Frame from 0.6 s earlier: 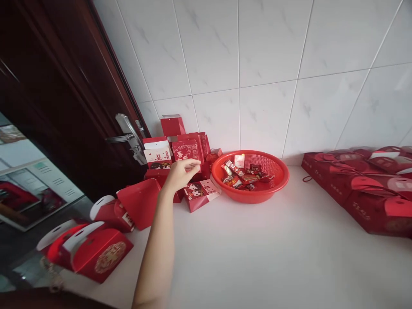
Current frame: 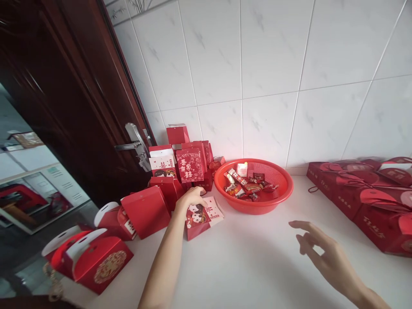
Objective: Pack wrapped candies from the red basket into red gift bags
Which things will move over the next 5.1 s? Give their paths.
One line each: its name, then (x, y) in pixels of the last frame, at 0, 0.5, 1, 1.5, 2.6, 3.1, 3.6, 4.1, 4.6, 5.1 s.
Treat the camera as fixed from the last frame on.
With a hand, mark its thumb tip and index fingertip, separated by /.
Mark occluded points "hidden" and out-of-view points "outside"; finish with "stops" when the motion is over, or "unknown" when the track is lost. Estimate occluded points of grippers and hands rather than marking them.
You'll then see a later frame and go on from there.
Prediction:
red and white gift bag with cartoon couple: (203, 215) (226, 216) (259, 226) (253, 238) (255, 241) stops
round red plastic basket: (253, 185) (253, 185) (253, 185) (253, 185) (253, 185) (253, 185) (253, 185) (253, 185) (256, 182) (260, 176)
long red and white snack packet: (237, 178) (237, 178) (237, 178) (237, 178) hidden (244, 166) (246, 177) (239, 179) (235, 171) (238, 167)
left hand: (206, 206)/(206, 192) (224, 198)/(228, 177) (250, 201)/(254, 195) (246, 212)/(247, 220) unknown
right hand: (297, 232)/(290, 223) (273, 241)/(265, 233) (268, 232)/(265, 220) (264, 246)/(262, 235) (275, 223)/(272, 233) (273, 223)/(271, 232) (272, 224)/(270, 233) (276, 181)/(271, 183) (268, 192)/(271, 201) (269, 209)/(268, 213)

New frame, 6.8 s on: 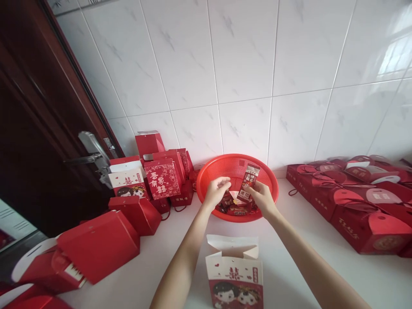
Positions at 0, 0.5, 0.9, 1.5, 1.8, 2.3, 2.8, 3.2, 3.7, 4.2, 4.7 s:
long red and white snack packet: (248, 182) (259, 178) (258, 178) (254, 182) (252, 182) stops
small dark red wrapped candy: hidden hidden hidden hidden hidden hidden hidden hidden (231, 189) (240, 185) (239, 186)
left hand: (231, 183)/(232, 180) (230, 206)/(230, 190) (233, 217)/(234, 204) (227, 217)/(231, 207) (233, 218)/(237, 209) unknown
right hand: (242, 184)/(241, 186) (253, 176)/(253, 176) (252, 177)/(252, 179) (247, 180)/(249, 182) (246, 181)/(247, 183) (247, 181)/(248, 182) (245, 182)/(247, 183) (244, 183)/(246, 184) (245, 183)/(246, 185) (247, 177)/(247, 180) (242, 186)/(243, 180)

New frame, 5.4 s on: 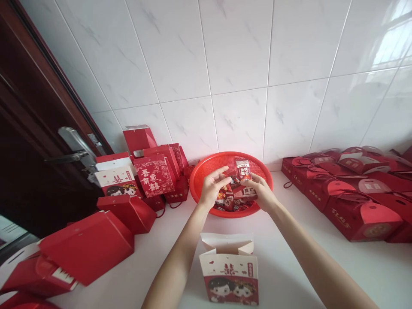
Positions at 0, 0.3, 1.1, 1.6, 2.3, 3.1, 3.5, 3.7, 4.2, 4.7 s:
long red and white snack packet: (245, 177) (246, 176) (250, 175) (251, 176) (252, 176) (254, 177) (253, 176) (253, 176) (243, 178) (251, 175)
small dark red wrapped candy: (234, 179) (235, 183) (235, 183) (235, 184) (236, 183) (234, 182) (234, 181) (234, 181) (233, 180) (241, 176)
left hand: (232, 179)/(229, 168) (234, 185)/(233, 171) (237, 181)/(237, 179) (236, 182)/(237, 179) (237, 184)/(238, 183) (240, 187)/(240, 178) (238, 181)/(238, 177) (236, 180)/(236, 176) (236, 180)/(233, 179) (234, 201)/(239, 195)

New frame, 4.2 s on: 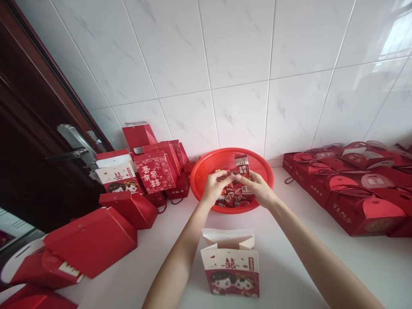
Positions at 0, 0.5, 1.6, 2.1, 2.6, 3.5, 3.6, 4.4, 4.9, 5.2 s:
long red and white snack packet: (244, 173) (252, 171) (260, 174) (261, 172) (262, 172) (258, 169) (258, 169) (258, 169) (257, 170) (262, 169)
small dark red wrapped candy: (233, 176) (242, 172) (250, 173) (251, 172) (252, 171) (248, 172) (248, 172) (248, 173) hidden hidden
small candy with white patterned label: hidden hidden hidden hidden (239, 182) (235, 171) (235, 171) (233, 171) (237, 172) (244, 170)
left hand: (236, 176)/(234, 175) (234, 196)/(239, 191) (235, 206)/(242, 188) (239, 205)/(241, 203) (242, 177)/(231, 191) (242, 176)/(239, 173) (241, 175)/(239, 173) (234, 172)/(235, 172) (240, 175)/(237, 171) (230, 175)/(232, 180)
right hand: (235, 175)/(234, 174) (240, 176)/(241, 172) (248, 174)/(251, 173) (249, 173)/(253, 173) (250, 172)/(253, 173) (242, 172)/(243, 172) (243, 172)/(244, 172) (243, 169)/(244, 170) (240, 171)/(240, 172) (243, 170)/(246, 171)

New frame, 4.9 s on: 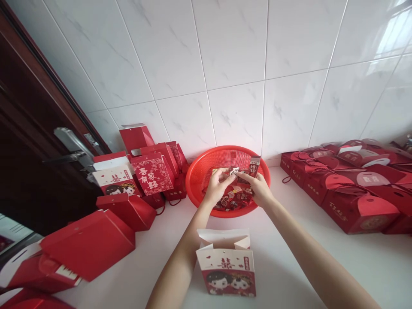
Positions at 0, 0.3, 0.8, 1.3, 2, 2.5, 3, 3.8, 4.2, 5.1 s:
long red and white snack packet: (253, 170) (258, 169) (260, 173) (262, 172) (262, 170) (261, 170) (259, 171) (257, 173) (256, 172) (261, 166)
small candy with white patterned label: (234, 173) (240, 170) (243, 172) (244, 171) (245, 170) (243, 171) (241, 172) (240, 175) (240, 177) (244, 170)
left hand: (237, 175)/(234, 171) (228, 175)/(230, 180) (231, 201)/(231, 197) (233, 183)/(231, 187) (227, 172)/(231, 175) (221, 199)/(221, 191) unknown
right hand: (236, 172)/(237, 172) (240, 170)/(242, 171) (242, 172)/(245, 172) (244, 170)/(247, 171) (244, 171)/(248, 171) (242, 171)/(246, 171) (240, 173)/(244, 173) (240, 176)/(243, 175) (239, 176)/(243, 175) (242, 170)/(245, 170)

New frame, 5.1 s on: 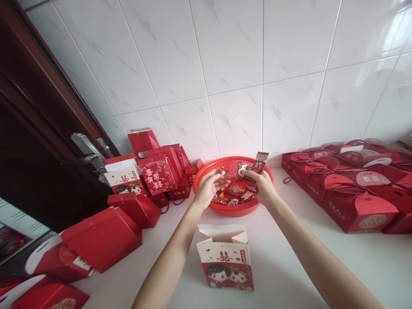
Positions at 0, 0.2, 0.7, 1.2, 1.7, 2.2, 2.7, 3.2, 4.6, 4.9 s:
long red and white snack packet: (259, 167) (255, 165) (249, 165) (247, 168) (250, 166) (255, 163) (258, 161) (255, 165) stops
small candy with white patterned label: (243, 170) (239, 170) (232, 175) (232, 178) (230, 179) (234, 177) (237, 175) (233, 178) hidden hidden
small red wrapped candy: (225, 179) (221, 177) (222, 177) (223, 183) (221, 186) (224, 185) (217, 180) (217, 180) (222, 189) (222, 190)
left hand: (222, 174)/(224, 171) (219, 175)/(222, 168) (226, 181)/(228, 171) (227, 190)/(225, 179) (223, 195)/(220, 179) (222, 190)/(223, 180) (218, 183)/(220, 183) (217, 181)/(214, 181) (220, 189)/(215, 203) (220, 188)/(216, 203)
right hand: (241, 170)/(244, 170) (237, 169)/(240, 170) (227, 176)/(234, 176) (227, 181)/(234, 178) (224, 184)/(233, 177) (226, 183)/(239, 175) (229, 179)/(238, 175) (223, 183)/(230, 177) (223, 182)/(230, 181) (223, 182)/(230, 182)

